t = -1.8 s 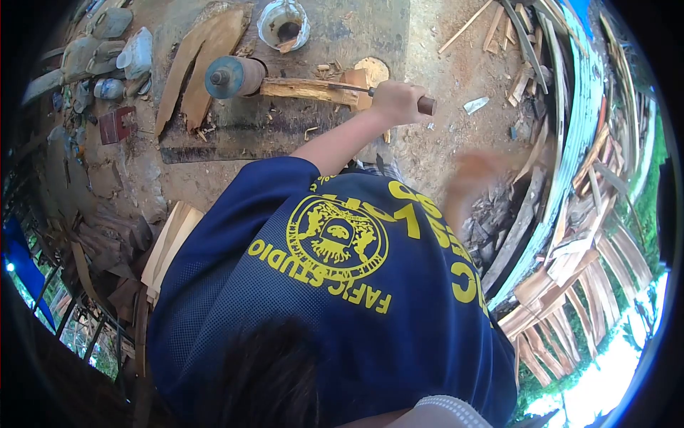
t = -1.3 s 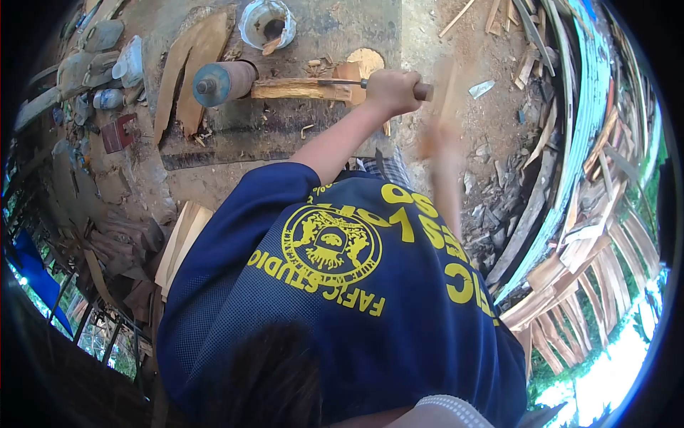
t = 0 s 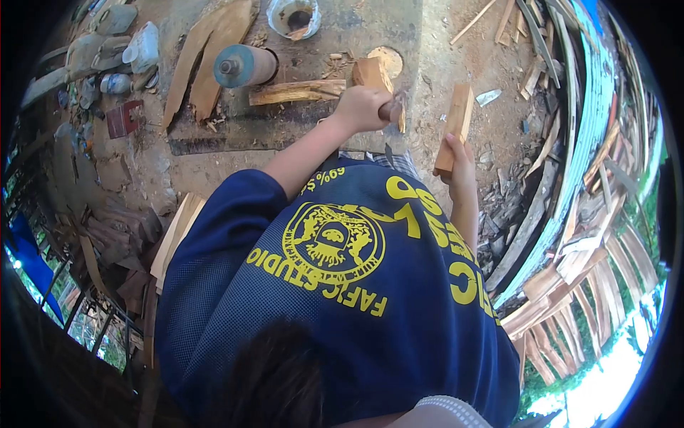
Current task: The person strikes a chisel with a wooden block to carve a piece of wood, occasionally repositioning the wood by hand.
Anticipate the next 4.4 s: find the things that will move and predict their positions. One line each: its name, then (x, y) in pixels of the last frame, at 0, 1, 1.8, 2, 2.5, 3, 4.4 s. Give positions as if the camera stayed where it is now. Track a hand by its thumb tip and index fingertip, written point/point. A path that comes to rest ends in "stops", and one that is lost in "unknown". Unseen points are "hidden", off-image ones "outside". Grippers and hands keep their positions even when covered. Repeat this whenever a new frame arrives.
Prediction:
chisel with wooden handle: (387, 110) (297, 85) (305, 94) (310, 89) (330, 93) (349, 96) (377, 93)
long rectangular wooden block: (454, 131) (427, 138) (427, 142) (431, 141) (431, 140) (434, 136) (435, 125)
rough split piece of wood: (297, 92) (297, 92) (297, 96) (309, 87) (333, 85) (331, 82) (316, 74)
left hand: (390, 114)/(384, 106) (310, 83)/(300, 82) (307, 106)/(305, 82) (317, 97)/(313, 72) (375, 112)/(379, 67) (376, 81)/(383, 67) (411, 118)/(410, 104)
right hand: (448, 135)/(444, 140) (418, 146)/(421, 151) (417, 150)/(420, 155) (420, 150)/(423, 154) (421, 147)/(424, 151) (425, 142)/(429, 148) (426, 135)/(428, 140)

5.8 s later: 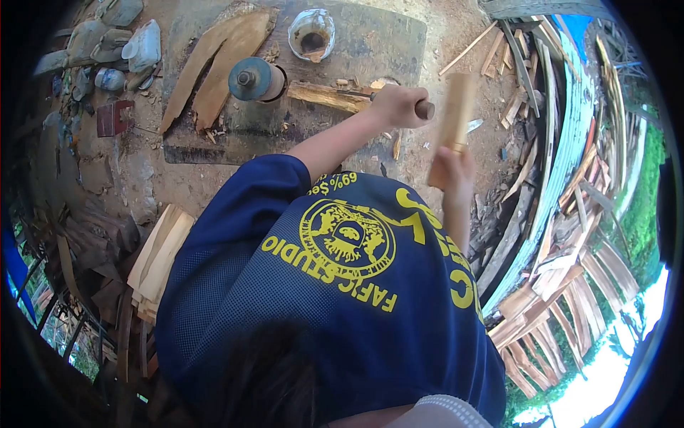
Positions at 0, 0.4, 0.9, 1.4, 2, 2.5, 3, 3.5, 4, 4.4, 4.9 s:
chisel with wooden handle: (385, 100) (378, 97) (379, 104) (367, 152) (356, 128) (369, 113) (373, 101) (371, 94) (368, 97) (357, 99) (347, 98)
long rectangular wooden block: (453, 128) (434, 120) (439, 127) (403, 99) (401, 104) (435, 124) (438, 129) (477, 129) (505, 136) (464, 117) (443, 118)
left hand: (427, 114)/(419, 104) (421, 115)/(414, 102) (417, 122)/(412, 111) (382, 161)/(384, 155) (382, 150)/(381, 144) (401, 127)/(398, 120) (415, 116)/(406, 111) (415, 108)/(409, 99) (411, 115)/(404, 106) (403, 118)/(398, 108) (391, 116)/(384, 107)
right hand: (445, 149)/(449, 141) (430, 139)/(439, 136) (434, 145)/(436, 139) (401, 109)/(397, 111) (397, 119)/(391, 120) (435, 140)/(421, 140) (445, 145)/(440, 148) (467, 144)/(460, 143) (479, 133)/(472, 134) (459, 130)/(452, 133) (443, 132)/(436, 135)

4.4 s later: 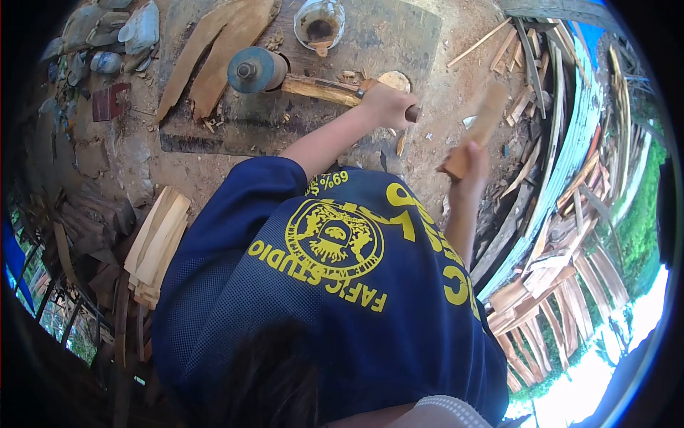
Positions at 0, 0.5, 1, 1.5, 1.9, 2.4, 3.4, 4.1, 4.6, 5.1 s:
chisel with wooden handle: (366, 96) (355, 95) (352, 97) (351, 97) (349, 93) (347, 96) (340, 96) (345, 104) (339, 105) (353, 111)
long rectangular wooden block: (477, 129) (456, 128) (420, 125) (419, 123) (410, 120) (410, 123) (414, 152) stops
rough split piece of wood: (328, 92) (328, 92) (328, 92) (328, 92) (328, 92) (328, 92) (326, 98) (338, 99) (324, 105) (318, 109)
left hand: (412, 121)/(408, 109) (400, 117)/(393, 108) (395, 121)/(390, 112) (393, 118)/(387, 110) (394, 109)/(386, 102) (393, 114)/(389, 105) (350, 104)/(351, 89) (361, 108)/(369, 98) (370, 121)/(375, 115) (392, 131)/(392, 127)
right hand: (471, 143)/(463, 144) (454, 143)/(446, 145) (425, 139)/(421, 142) (423, 133)/(416, 135) (405, 137)/(405, 142) (415, 141)/(419, 144) (414, 165)/(411, 169) (419, 163)/(415, 167) stops

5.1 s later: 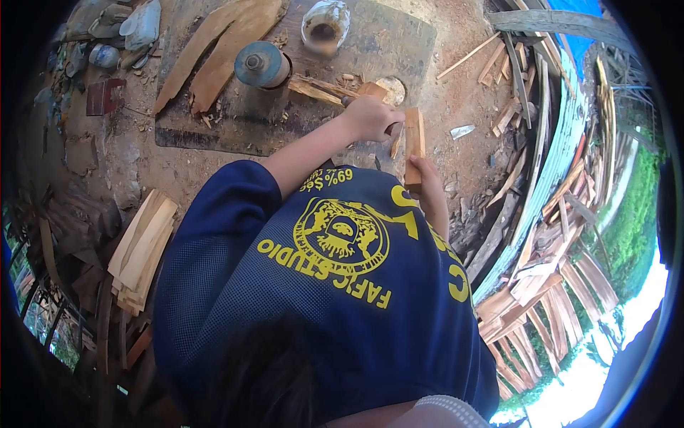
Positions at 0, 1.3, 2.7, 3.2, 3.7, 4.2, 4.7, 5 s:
chisel with wooden handle: (355, 107) (358, 93) (370, 98) (379, 123) (407, 186) (358, 119) (354, 111) (355, 107)
long rectangular wooden block: (415, 147) (432, 123) (485, 143) (510, 165) (504, 199) (487, 206) stops
left hand: (392, 128)/(392, 124) (398, 116)/(389, 107) (402, 106)/(390, 107) (420, 117)/(412, 127) (439, 181)/(424, 177) (391, 141)/(391, 135) (385, 133)/(387, 125) (386, 130)/(386, 122)
right hand: (414, 156)/(411, 160) (421, 147)/(425, 146) (501, 172)/(459, 150) (525, 212)/(432, 136) (504, 242)/(442, 184) (487, 224)/(466, 199) (481, 222)/(461, 204) (481, 220)/(461, 203)

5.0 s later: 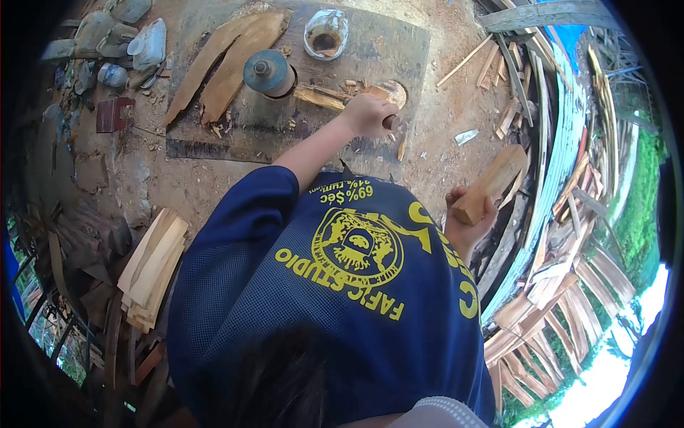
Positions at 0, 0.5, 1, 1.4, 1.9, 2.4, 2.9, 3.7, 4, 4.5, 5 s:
chisel with wooden handle: (359, 105) (359, 93) (356, 92) (356, 93) (347, 91) (349, 91) (349, 96) (345, 94) (336, 102) (355, 105) (348, 108)
long rectangular wooden block: (491, 184) (564, 184) (410, 117) (464, 129) (503, 123) (458, 122) (426, 118) (483, 135) (419, 116) (473, 133) (458, 132)
left hand: (391, 125)/(390, 117) (398, 107)/(397, 94) (398, 97)/(392, 95) (397, 106)/(391, 99) (386, 103)/(386, 95) (387, 103)/(386, 95) (386, 112)/(385, 102) (384, 109)/(377, 99) (367, 117)/(364, 107) (388, 126)/(385, 115) (379, 133)/(379, 121)
right hand: (492, 199)/(470, 186) (563, 201)/(549, 180) (414, 127)/(414, 133) (455, 136)/(450, 138) (496, 130)/(488, 132) (457, 132)/(448, 138) (420, 142)/(421, 143) (463, 132)/(452, 130) (421, 125)/(414, 131) (474, 136)/(461, 136) (459, 138)/(443, 144)

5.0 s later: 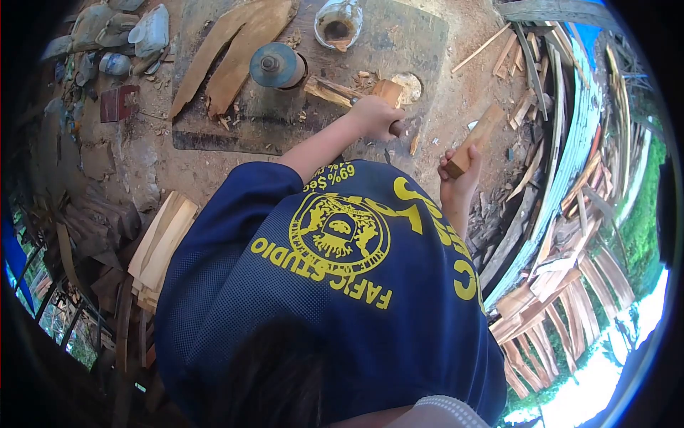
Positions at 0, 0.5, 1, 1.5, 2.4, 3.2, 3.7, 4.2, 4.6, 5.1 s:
chisel with wooden handle: (361, 105) (351, 104) (349, 98) (346, 95) (363, 102) (365, 104) (363, 103) (364, 110) (359, 107) (371, 96)
long rectangular wooden block: (474, 140) (471, 145) (404, 127) (409, 127) (451, 133) (465, 127) (460, 128) (447, 131) (404, 130) (417, 127)
left hand: (393, 132)/(393, 120) (385, 132)/(384, 122) (387, 124)/(383, 113) (380, 119)/(375, 109) (396, 129)/(393, 116) (397, 135)/(397, 122) (395, 131)/(390, 119) (393, 140)/(387, 129) (391, 140)/(385, 127) (403, 107)/(396, 99)
right hand: (475, 147)/(458, 151) (471, 154)/(457, 154) (411, 146)/(406, 149) (410, 146)/(405, 148) (452, 144)/(439, 148) (462, 142)/(457, 147) (458, 142)/(451, 147) (448, 146)/(442, 149) (408, 153)/(406, 150) (416, 144)/(412, 145)

